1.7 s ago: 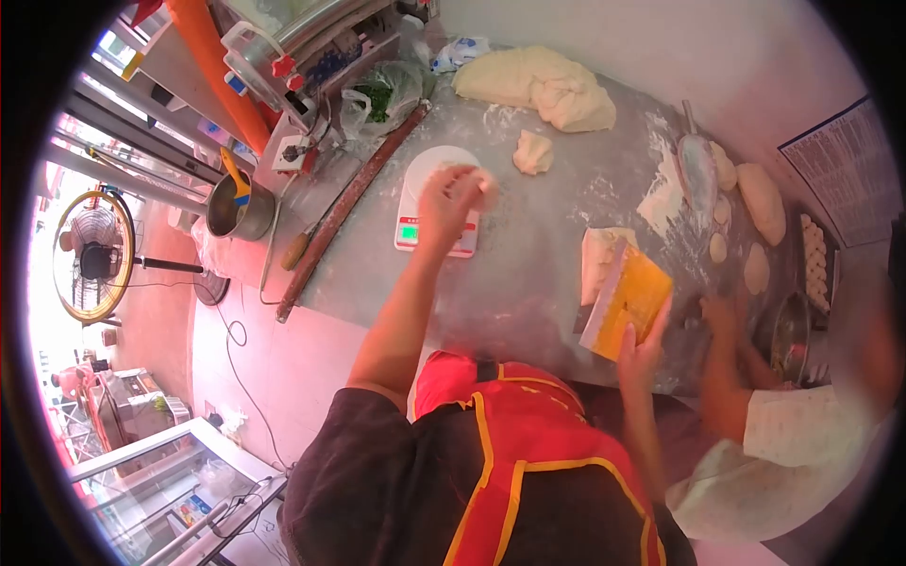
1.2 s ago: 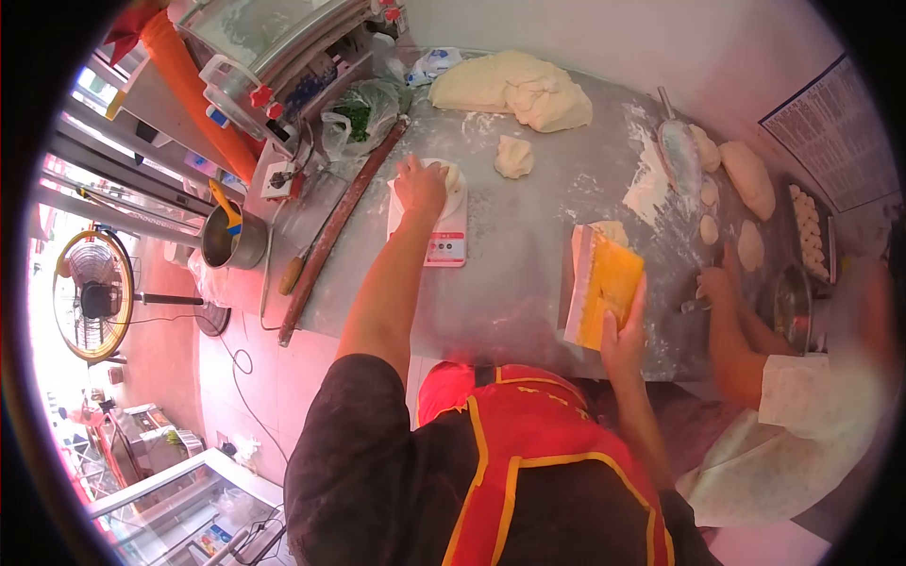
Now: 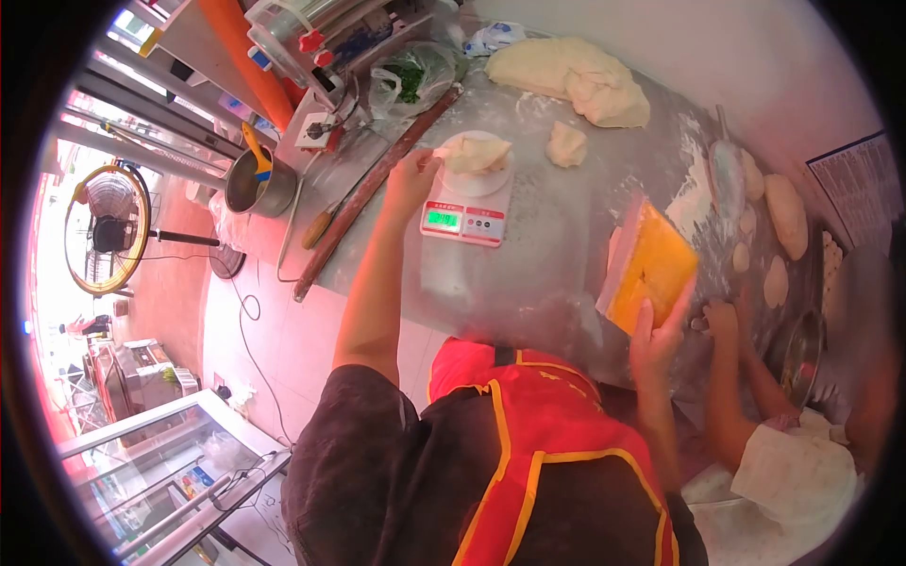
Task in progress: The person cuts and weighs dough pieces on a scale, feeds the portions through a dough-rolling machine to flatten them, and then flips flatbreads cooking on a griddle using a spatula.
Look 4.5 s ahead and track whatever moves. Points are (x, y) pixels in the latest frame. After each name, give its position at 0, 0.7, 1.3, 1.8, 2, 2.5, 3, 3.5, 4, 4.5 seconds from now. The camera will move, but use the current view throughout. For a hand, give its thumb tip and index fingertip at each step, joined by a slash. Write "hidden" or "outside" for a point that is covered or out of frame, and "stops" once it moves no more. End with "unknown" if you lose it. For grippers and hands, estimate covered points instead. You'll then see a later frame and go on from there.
yellow dough scraper: (648, 269) (639, 269) (641, 273) (606, 244) (598, 229) (598, 222) (594, 230) (636, 282) (637, 296) (497, 200)
lumpy dough portion: (476, 154) (494, 147) (566, 245) (573, 235) (571, 231) (551, 226) (485, 160) (476, 164) stops
left hand: (438, 161)/(431, 155) (487, 161)/(486, 139) (558, 239)/(552, 213) (574, 247)/(565, 218) (572, 241)/(564, 215) (549, 224)/(541, 203) (477, 160)/(463, 138) (562, 283)/(560, 271) (511, 219)/(495, 207) (467, 196)/(453, 201)
right hand: (652, 302)/(692, 274) (643, 296)/(678, 264) (643, 299)/(675, 265) (608, 296)/(625, 253) (600, 276)/(611, 231) (604, 266)/(616, 217) (602, 266)/(619, 221) (642, 301)/(671, 263) (643, 317)/(672, 281) (543, 236)/(518, 190)

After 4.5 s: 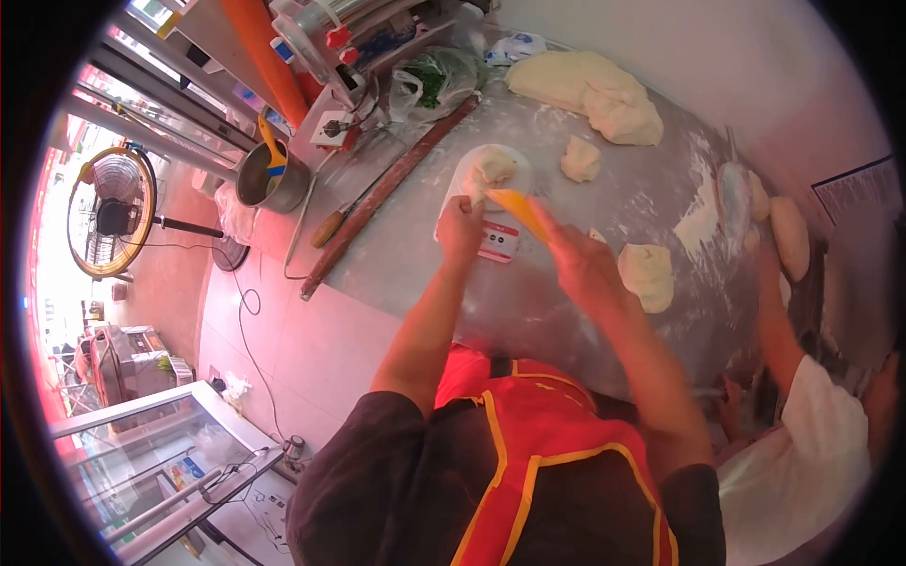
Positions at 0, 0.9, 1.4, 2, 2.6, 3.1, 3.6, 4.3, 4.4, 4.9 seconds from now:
yellow dough scraper: (518, 211) (600, 284) (634, 308) (613, 289) (464, 185) (587, 310) (626, 336) (671, 339) (684, 339) (683, 283)
lumpy dough portion: (491, 171) (493, 172) (493, 172) (493, 172) (493, 172) (493, 172) (493, 172) (631, 162) (639, 181) (633, 181)
left hand: (482, 205)/(468, 208) (526, 265)/(517, 258) (579, 281)/(577, 273) (471, 191)/(460, 183) (464, 200)/(462, 203) (505, 244)/(502, 237) (558, 247)/(563, 231) (641, 170)/(638, 151) (641, 190)/(642, 163) (648, 280)/(642, 240)
right hand: (560, 250)/(540, 203) (621, 303)/(630, 257) (645, 330)/(666, 292) (628, 314)/(644, 272) (497, 227)/(476, 175) (599, 342)/(616, 301) (636, 358)/(660, 323) (671, 366)/(696, 339) (683, 365)/(709, 341) (680, 323)/(704, 290)

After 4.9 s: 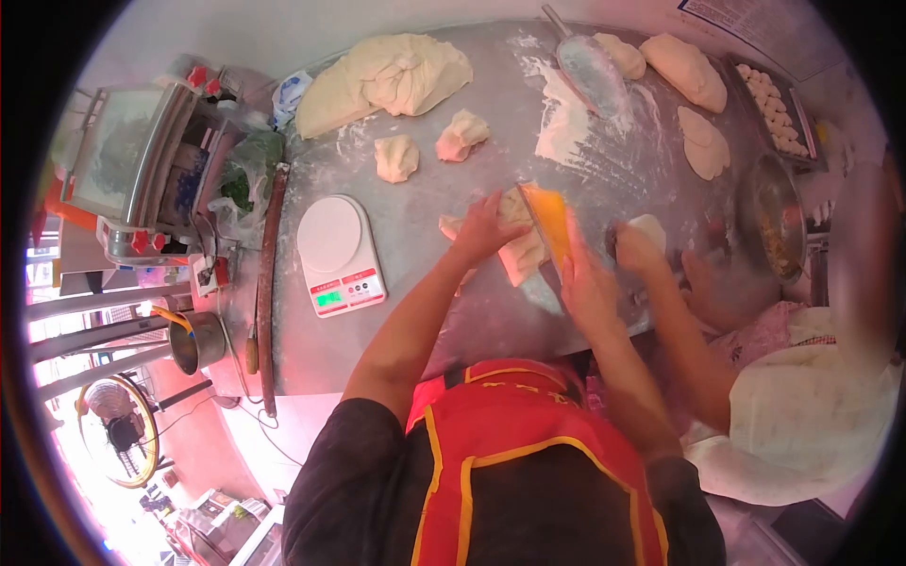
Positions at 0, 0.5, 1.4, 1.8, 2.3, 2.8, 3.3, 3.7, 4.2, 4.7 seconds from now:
yellow dough scraper: (546, 224) (509, 189) (644, 322) (673, 268) (636, 165) (627, 162) (616, 211) (556, 279) (525, 283) (500, 294)
thick dough slab: (520, 241) (511, 242) (533, 207) stops
rounded dough portion: hidden hidden (614, 171) (622, 173) (606, 168) (511, 182) (332, 231) (323, 241) stops
tiny dough scraps: (460, 278) (460, 278) (460, 278) (460, 278) (460, 278) (460, 278) (460, 278) (465, 275) (427, 320) hidden
left hand: (525, 231)/(499, 191) (511, 221)/(491, 196) (609, 172)/(592, 142) (613, 193)/(619, 156) (611, 189)/(607, 163) (514, 195)/(499, 166) (356, 243)/(323, 223) (469, 288)/(471, 274) (419, 314)/(425, 306) (322, 266)/(321, 260)
right hand: (571, 265)/(576, 216) (526, 223)/(522, 173) (647, 352)/(678, 324) (678, 298)/(704, 270) (636, 202)/(650, 158) (630, 172)/(642, 133) (630, 229)/(645, 178) (572, 292)/(586, 246) (545, 301)/(551, 251) (523, 309)/(526, 258)

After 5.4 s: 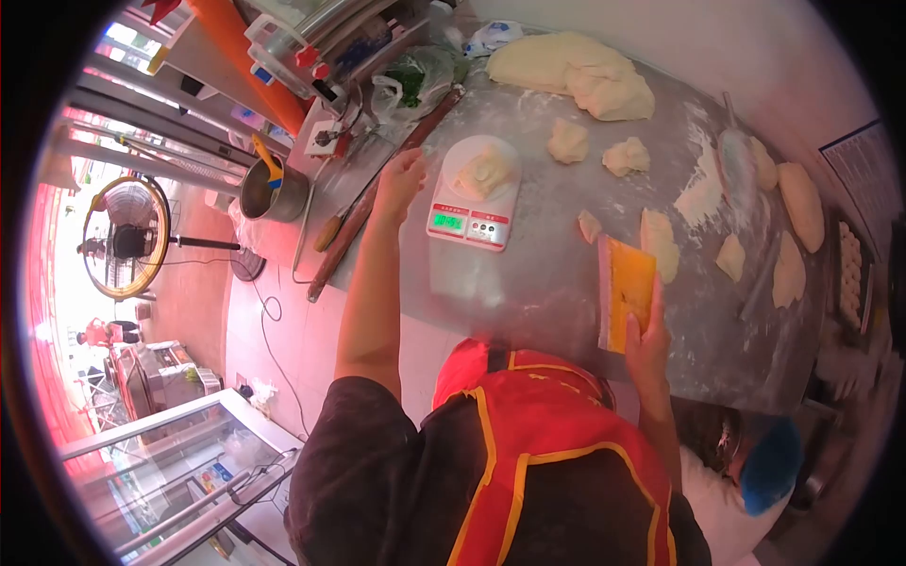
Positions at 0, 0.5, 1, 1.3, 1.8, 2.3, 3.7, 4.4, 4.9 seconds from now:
yellow dough scraper: (626, 294) (588, 270) (481, 197) (461, 181) (448, 175) (542, 262) (585, 232) (720, 302) (721, 298)
thick dough slab: (658, 243) (658, 243) (658, 243) (658, 243) (658, 243) (658, 243) (658, 243) (658, 243) (659, 265)
rounded dough portion: (483, 173) (483, 173) (483, 173) (483, 173) (483, 173) (483, 173) (497, 164) (535, 121) (535, 121)
left hand: (425, 159)/(421, 151) (438, 184)/(435, 176) (461, 184)/(454, 179) (459, 186)/(453, 188) (458, 182)/(453, 181) (435, 217)/(433, 218) (498, 181)/(496, 152) (619, 217)/(623, 187) (670, 255)/(660, 234)
right hand: (637, 315)/(660, 276) (606, 295)/(621, 246) (513, 232)/(500, 177) (488, 221)/(470, 167) (476, 212)/(456, 160) (563, 286)/(565, 233) (608, 260)/(619, 211) (724, 322)/(752, 300) (721, 318)/(751, 299)

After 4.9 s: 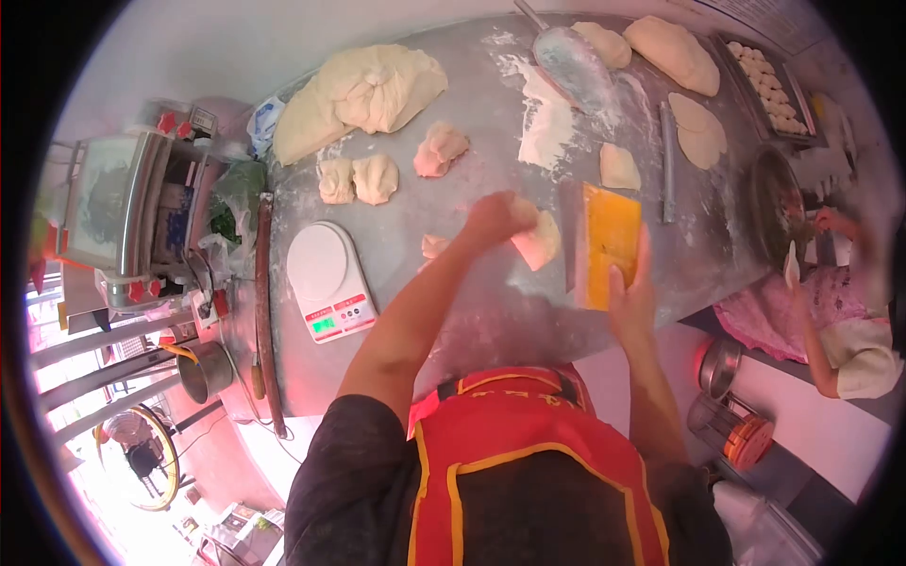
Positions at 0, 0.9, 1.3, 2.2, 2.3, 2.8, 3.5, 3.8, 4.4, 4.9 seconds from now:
yellow dough scraper: (607, 248) (645, 268) (664, 280) (567, 267) (560, 268) (553, 274) (527, 275) (525, 275) (565, 270) (585, 264)
thick dough slab: (534, 235) (509, 241) (508, 239) (506, 236) (506, 236) (506, 236) (506, 236) (506, 236) (506, 236) (516, 229)
wedge-shaped dough portion: (619, 167) (619, 167) (620, 170) (314, 260) stops
left hand: (532, 226)/(514, 205) (553, 230)/(540, 197) (629, 169)/(610, 145) (296, 264)/(288, 255) (290, 268)/(277, 261) (439, 295)/(434, 286) (357, 311)/(355, 309) (309, 266)/(289, 261) (436, 263)/(434, 235) (514, 261)/(508, 231)
right hand: (619, 268)/(647, 226) (655, 287)/(685, 253) (672, 307)/(703, 281) (580, 295)/(605, 250) (575, 298)/(599, 253) (566, 305)/(587, 259) (536, 310)/(554, 261) (537, 309)/(551, 260) (579, 299)/(601, 254) (600, 293)/(624, 251)

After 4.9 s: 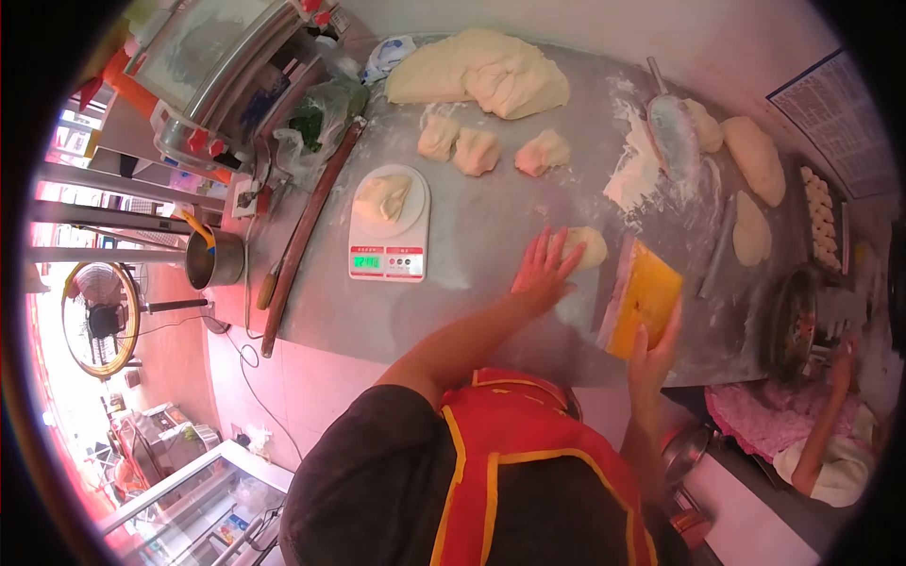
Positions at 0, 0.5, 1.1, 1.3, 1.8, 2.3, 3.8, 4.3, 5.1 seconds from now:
yellow dough scraper: (640, 299) (655, 288) (653, 256) (625, 238) (492, 69) stops
white and red digital scale: (389, 224) (389, 224) (389, 224) (389, 224) (389, 224) (387, 231) (265, 263) stops
thick dough slab: (579, 250) (602, 140) (594, 110) stops
wedge-shaped dough portion: (384, 198) (384, 198) (384, 198) (384, 198) (384, 198) (379, 218) (525, 233) (479, 285) (403, 277)
left hand: (574, 275)/(583, 246) (597, 115)/(611, 130) (589, 137)/(576, 138) (511, 221)/(499, 194) (366, 292)/(351, 284) (362, 268)/(348, 258) (316, 267)/(298, 253) (487, 314)/(495, 266) (409, 285)/(395, 257)
right hand: (648, 326)/(678, 298) (667, 309)/(694, 284) (665, 270)/(689, 247) (643, 248)/(663, 226) (460, 152)/(472, 133) (376, 226)/(376, 192) (513, 250)/(539, 219) (603, 203)/(629, 186) (461, 310)/(460, 276)

